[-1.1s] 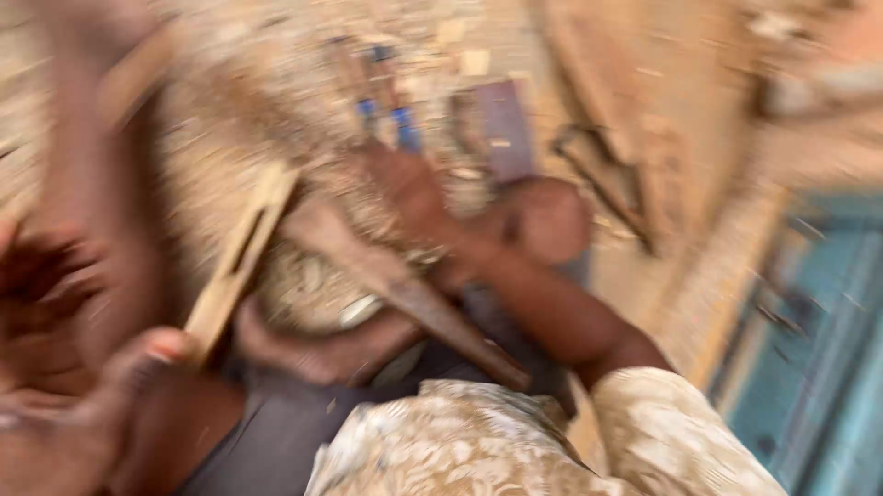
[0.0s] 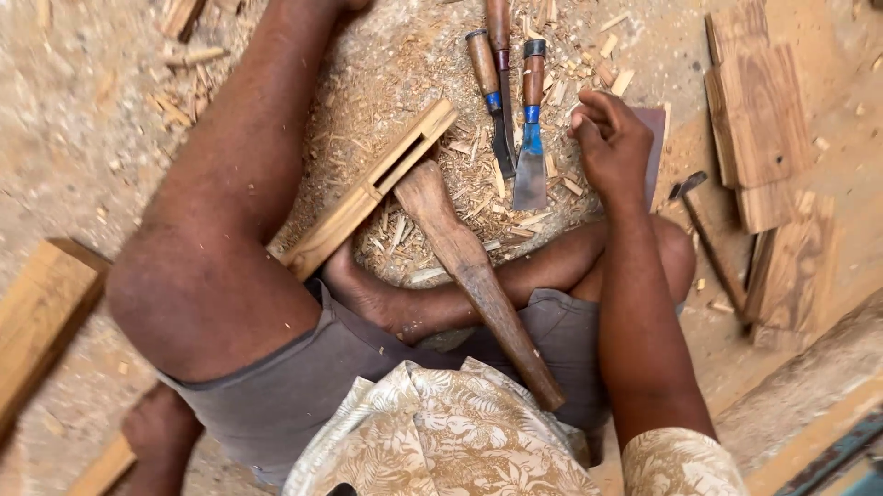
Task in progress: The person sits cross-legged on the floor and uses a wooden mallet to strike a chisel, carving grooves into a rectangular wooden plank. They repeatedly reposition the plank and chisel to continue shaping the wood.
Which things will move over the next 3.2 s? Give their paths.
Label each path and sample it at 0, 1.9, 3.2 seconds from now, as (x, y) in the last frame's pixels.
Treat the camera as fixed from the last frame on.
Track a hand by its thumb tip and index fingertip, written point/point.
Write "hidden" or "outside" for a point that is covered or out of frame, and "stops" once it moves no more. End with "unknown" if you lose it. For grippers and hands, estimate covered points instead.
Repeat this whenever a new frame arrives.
long wooden plank with mortise slots: (328, 234) hidden (271, 241)
wide wooden board with tenons: (756, 117) (856, 103) (434, 236)
right hand: (582, 116)/(587, 91) outside (501, 378)/(573, 313)

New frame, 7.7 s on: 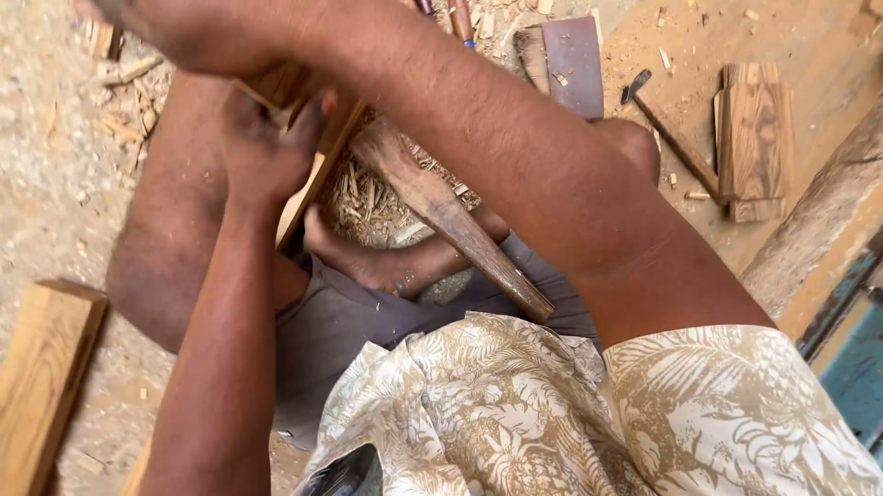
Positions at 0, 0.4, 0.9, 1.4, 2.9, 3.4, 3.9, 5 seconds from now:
wide wooden board with tenons: (283, 90) (303, 126) hidden hidden (306, 71) (319, 72) (304, 77) (276, 85)
club-shaped wooden mallet: (448, 218) (448, 218) (448, 218) (448, 218) hidden hidden (526, 96) (469, 163)
left hand: (324, 106)/(297, 71) (343, 172)/(324, 114) (289, 26)/(292, 17) (276, 18)/(307, 25) (314, 67)/(293, 34) (318, 69)/(292, 38) (314, 80)/(285, 49) (280, 130)/(253, 94)
right hand: (102, 12)/(146, 16) (102, 34)/(171, 24) (146, 64)/(245, 57) (156, 67)/(255, 66) (470, 41)/(466, 20) unknown

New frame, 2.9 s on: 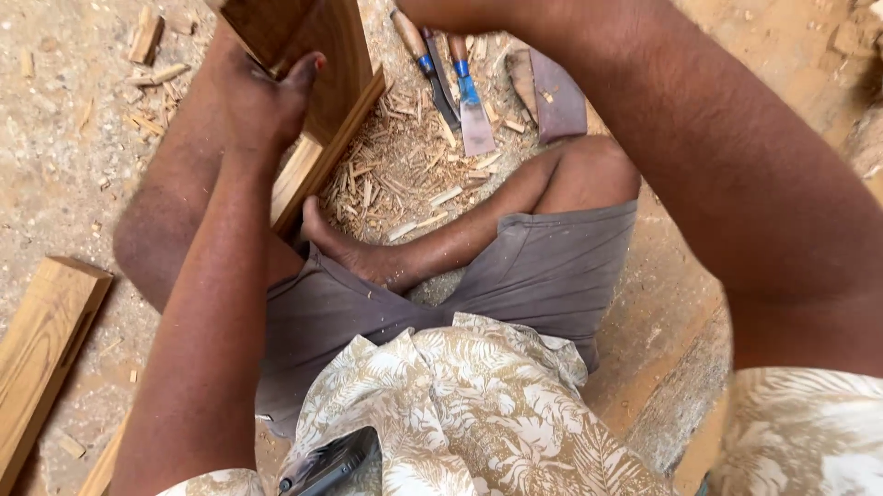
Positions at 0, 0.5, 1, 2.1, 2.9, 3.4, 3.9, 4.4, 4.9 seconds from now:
long wooden plank with mortise slots: (292, 186) (292, 186) (292, 186) (292, 186) (304, 218) (277, 171) stops
wide wooden board with tenons: (310, 62) (321, 63) (308, 66) (283, 69) (426, 152) (441, 148) (443, 144) (430, 139) (429, 141)
club-shaped wooden mallet: hidden hidden (512, 104) (458, 159) (478, 238) stops
left hand: (318, 59)/(301, 29) (321, 59)/(300, 32) (316, 69)/(293, 41) (283, 105)/(263, 77) (349, 148)/(349, 138) (420, 94)/(366, 66) (417, 92)/(366, 74) (398, 156)/(339, 151) (357, 193)/(327, 175)

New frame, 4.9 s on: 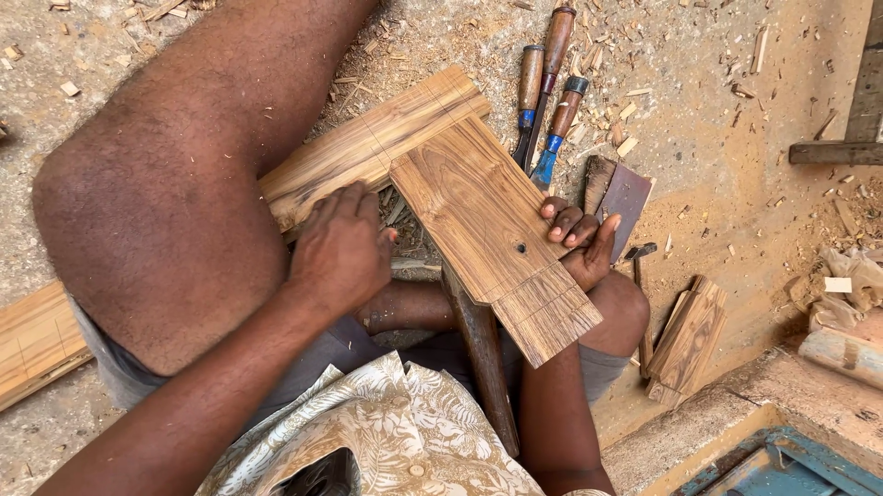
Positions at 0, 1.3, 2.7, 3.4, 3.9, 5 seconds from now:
long wooden plank with mortise slots: (315, 176) (317, 177) (345, 226) (343, 233) (325, 234) (273, 210)
wide wooden board with tenons: (494, 234) (515, 231) (453, 84) (454, 113) (449, 91) (380, 137)
club-shaped wooden mallet: (479, 338) (479, 338) (539, 209) (536, 214) (531, 209) (494, 208)
left hand: (388, 237)/(363, 194) (393, 255)/(373, 212) (453, 145)/(453, 96) (461, 157)/(469, 112) (451, 155)/(452, 107) (394, 139)/(362, 105)
right hand: (620, 221)/(569, 248) (656, 188)/(605, 228) (517, 249)/(564, 195) (514, 239)/(584, 191) (499, 229)/(559, 182) (468, 247)/(530, 193)

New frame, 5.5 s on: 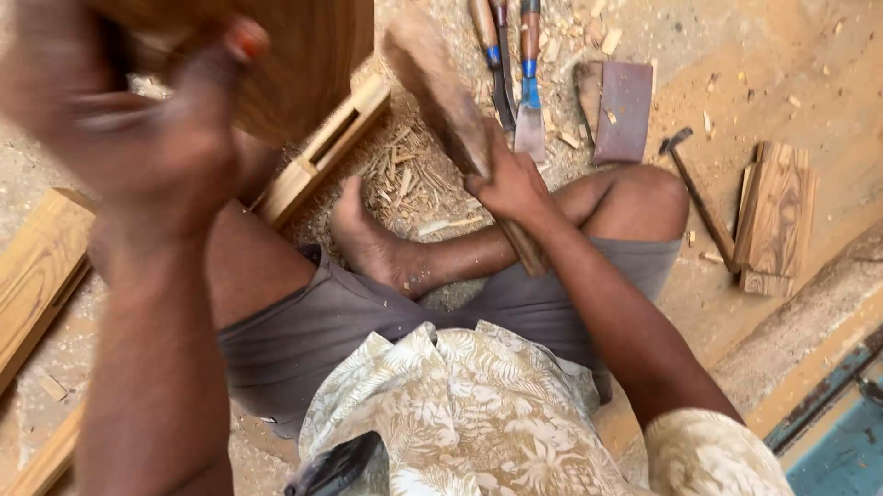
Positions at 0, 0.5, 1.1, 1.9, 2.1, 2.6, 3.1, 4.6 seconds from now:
long wooden plank with mortise slots: (286, 193) (286, 193) (286, 193) (331, 208) (338, 212) (360, 198) (316, 178) (316, 178)
wide wooden board with tenons: (276, 55) (355, 56) (700, 66) (679, 26) stops
club-shaped wooden mallet: (462, 135) (484, 220) (480, 192) stops
wide chisel with blue neck and wooden handle: (530, 80) (530, 80) (530, 80) (503, 36) (487, 26) outside outside (251, 165)
left hand: (218, 68)/(164, 23) outside (107, 248)/(87, 239) (210, 350)/(202, 357) (223, 356)/(210, 353) (241, 345)/(222, 318) (294, 128)/(239, 66) (282, 128)/(254, 118)
right hand: (464, 178)/(498, 110) (511, 215)/(525, 173) (757, 66)/(724, 60) (543, 79)/(553, 70) (533, 86)/(548, 72) (558, 52)/(563, 34) (434, 99)/(454, 63) (491, 194)/(490, 179)

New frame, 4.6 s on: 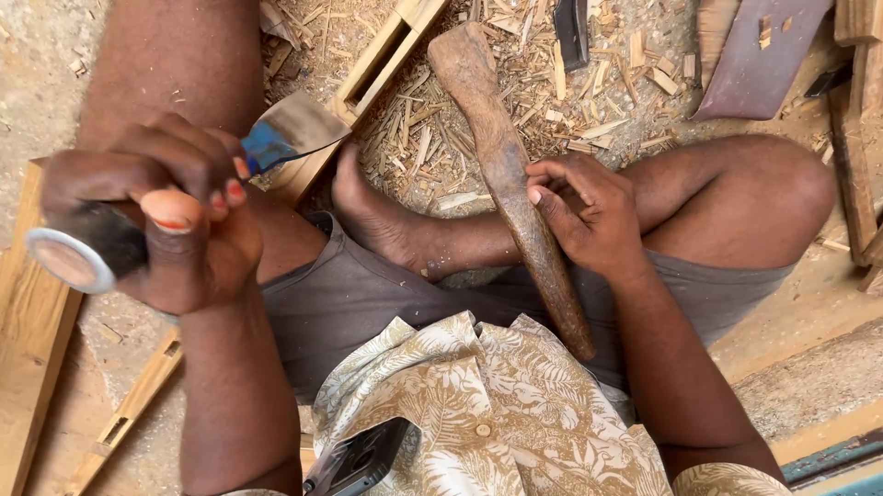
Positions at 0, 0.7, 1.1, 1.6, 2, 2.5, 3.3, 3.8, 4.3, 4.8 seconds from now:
club-shaped wooden mallet: (513, 186) (513, 186) (513, 186) (513, 186) (513, 186) (523, 180) (325, 131) (175, 265) (266, 276) (252, 290)
wide chisel with blue neck and wooden handle: (207, 172) (213, 186) (211, 183) (205, 171) (222, 180) (214, 179) (137, 163) hidden hidden hidden
left hand: (181, 210)/(145, 184) (201, 207)/(178, 192) (201, 201)/(181, 185) (197, 190)/(179, 169) (222, 199)/(202, 180) (214, 163)/(196, 151) (205, 139)/(202, 127) (205, 124)/(178, 109) (225, 118)/(196, 101) (205, 118)/(164, 108)
right hand: (530, 190)/(531, 165) (525, 187)/(527, 165) (526, 187)/(527, 166) (525, 185)/(526, 165) (520, 188)/(524, 162) (503, 215)/(541, 109) (426, 208)/(460, 33) (346, 243)/(125, 50) (339, 237)/outside (298, 213)/outside

